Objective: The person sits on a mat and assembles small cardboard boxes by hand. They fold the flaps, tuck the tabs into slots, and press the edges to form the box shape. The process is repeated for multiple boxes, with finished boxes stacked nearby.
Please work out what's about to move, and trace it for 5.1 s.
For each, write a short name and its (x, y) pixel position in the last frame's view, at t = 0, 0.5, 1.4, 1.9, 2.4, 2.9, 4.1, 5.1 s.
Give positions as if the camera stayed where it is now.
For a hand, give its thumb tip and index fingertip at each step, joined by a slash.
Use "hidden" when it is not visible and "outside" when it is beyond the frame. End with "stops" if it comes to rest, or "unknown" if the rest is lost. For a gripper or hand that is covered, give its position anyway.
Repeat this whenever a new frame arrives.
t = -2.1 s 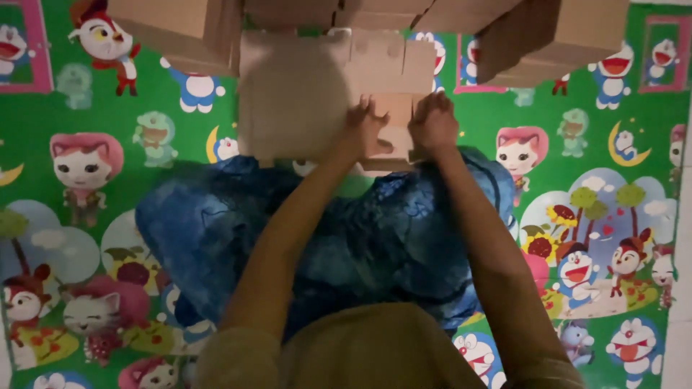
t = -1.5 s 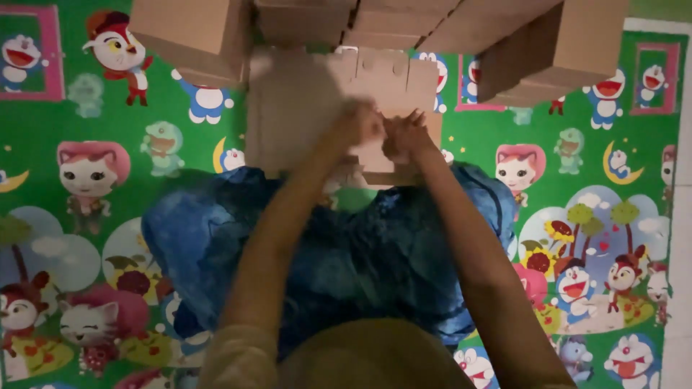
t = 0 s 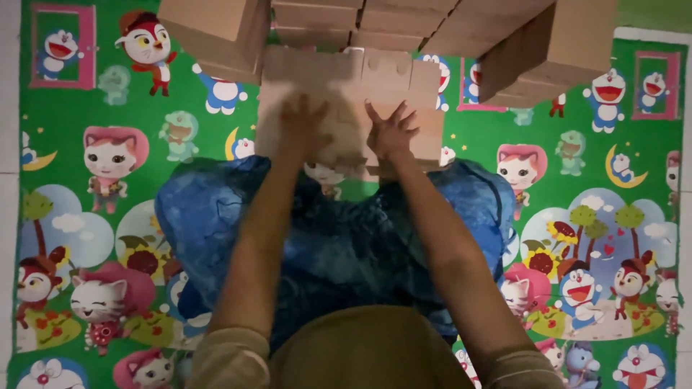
brown cardboard box blank with flaps: (349, 134) (365, 135) (361, 129) (364, 129) (359, 120) (359, 125) (362, 128) (304, 223)
left hand: (332, 141)/(326, 107) (331, 110)/(318, 102) (311, 102)/(314, 80) (327, 135)/(317, 99) (323, 124)/(308, 88) (322, 130)/(308, 90) (447, 149)/(445, 149) (368, 241)/(358, 221)
right hand: (373, 133)/(368, 104) (352, 147)/(344, 102) (350, 142)/(341, 101) (352, 139)/(338, 102) (346, 129)/(328, 95) (339, 122)/(323, 103) (398, 182)/(407, 175) (380, 236)/(375, 235)

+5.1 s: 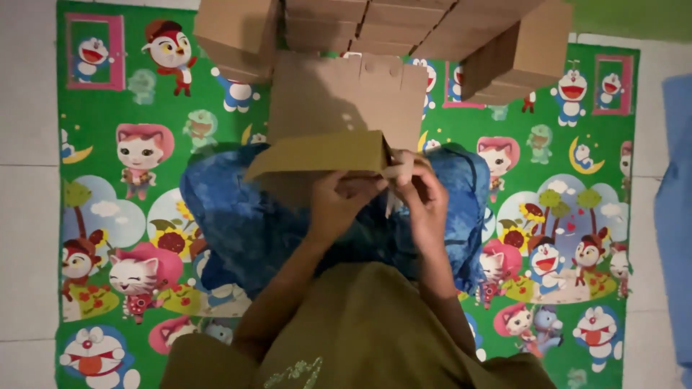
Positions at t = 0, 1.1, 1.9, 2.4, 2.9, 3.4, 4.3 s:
brown cardboard box blank with flaps: (330, 168) (356, 130) (360, 145) (341, 171) (346, 146) (409, 107) (330, 114)
left hand: (385, 186)/(375, 170) (404, 164)/(406, 157) (393, 182)/(391, 180) (389, 186)/(384, 191) (396, 174)/(394, 161) (382, 182)/(392, 179) (306, 163)/(308, 170)
right hand: (397, 176)/(393, 176) (411, 177)/(422, 166) (402, 187)/(405, 188) (383, 214)/(402, 200) (397, 186)/(405, 190) (484, 168)/(478, 172) (380, 160)/(385, 151)

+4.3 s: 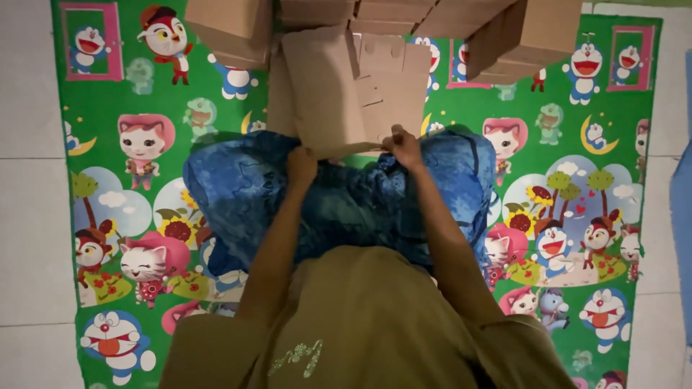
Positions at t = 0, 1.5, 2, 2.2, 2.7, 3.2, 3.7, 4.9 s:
brown cardboard box blank with flaps: (330, 97) (332, 99) (341, 106) (347, 110) (353, 117) (355, 116) (350, 116) (350, 108)
left hand: (307, 149)/(310, 156) (377, 154)/(370, 142) (380, 161)/(377, 153) (387, 162)/(383, 155) (379, 168)/(377, 162) (318, 165)/(316, 162) (334, 174)/(329, 150) (320, 265)/(319, 258)
right hand: (383, 143)/(387, 134) (377, 148)/(381, 146) (394, 165)/(385, 157) (390, 162)/(386, 158) (381, 170)/(386, 171) (378, 167)/(395, 147) (387, 156)/(399, 154) (382, 155)/(388, 149)

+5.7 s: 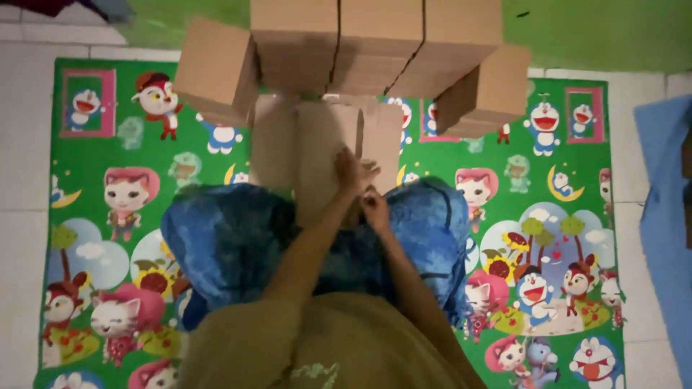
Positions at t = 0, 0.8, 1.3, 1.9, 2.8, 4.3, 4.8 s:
brown cardboard box blank with flaps: (330, 164) (326, 171) (321, 188) (318, 187) (319, 193) (315, 192) (313, 196)
left hand: (374, 167)/(351, 153) (344, 180)/(346, 174) (346, 198)/(347, 195) (345, 192)/(343, 191) (268, 219)/(273, 209) (333, 204)/(329, 197) (336, 211)/(336, 212)
right hand: (358, 199)/(361, 194) (357, 196)/(359, 197) (354, 194)/(358, 198) (355, 188)/(357, 185) (350, 219)/(353, 222) (371, 178)/(384, 181) (354, 203)/(364, 199)

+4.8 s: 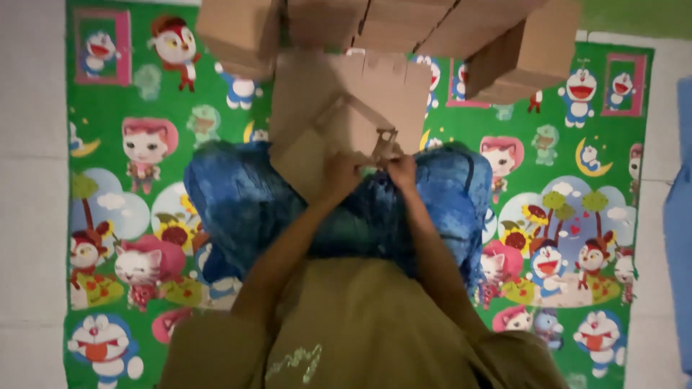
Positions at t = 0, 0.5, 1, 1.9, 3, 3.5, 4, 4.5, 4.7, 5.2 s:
brown cardboard box blank with flaps: (335, 149) (333, 146) (333, 148) (338, 148) (370, 125) (364, 131) stops
left hand: (360, 164)/(360, 165) (371, 161)/(366, 155) (366, 161)/(365, 163) (364, 166)/(368, 166) (359, 147)/(359, 144) (347, 164)/(331, 146) (343, 167)/(336, 150) (342, 166)/(331, 150) stops
right hand: (376, 159)/(386, 155) (368, 165)/(371, 161) (364, 167)/(373, 161) (396, 165)/(402, 145) (359, 182)/(369, 181) (351, 172)/(356, 165) (393, 163)/(399, 155) stops

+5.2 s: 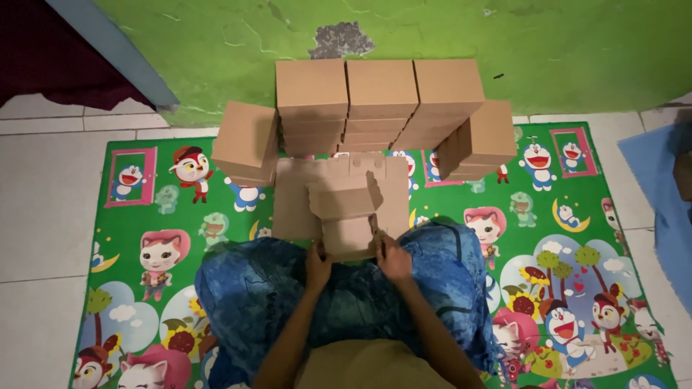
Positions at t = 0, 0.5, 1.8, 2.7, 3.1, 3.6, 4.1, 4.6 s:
brown cardboard box blank with flaps: (347, 223) (346, 225) (345, 227) (334, 243) (336, 249) (335, 240) (328, 248) (342, 239)
left hand: (330, 253)/(319, 240) (328, 256)/(321, 236) (324, 234)/(323, 223) (346, 235)/(338, 237) (342, 244)/(339, 245) (348, 249)/(346, 243) (348, 248)/(344, 247) (342, 246)/(336, 246)
right hand: (378, 248)/(383, 235) (369, 242)/(375, 228) (366, 223)/(372, 224) (365, 248)/(361, 242) (351, 243)/(352, 244) (351, 246)/(354, 243) (356, 253)/(356, 260) (341, 261)/(354, 247)

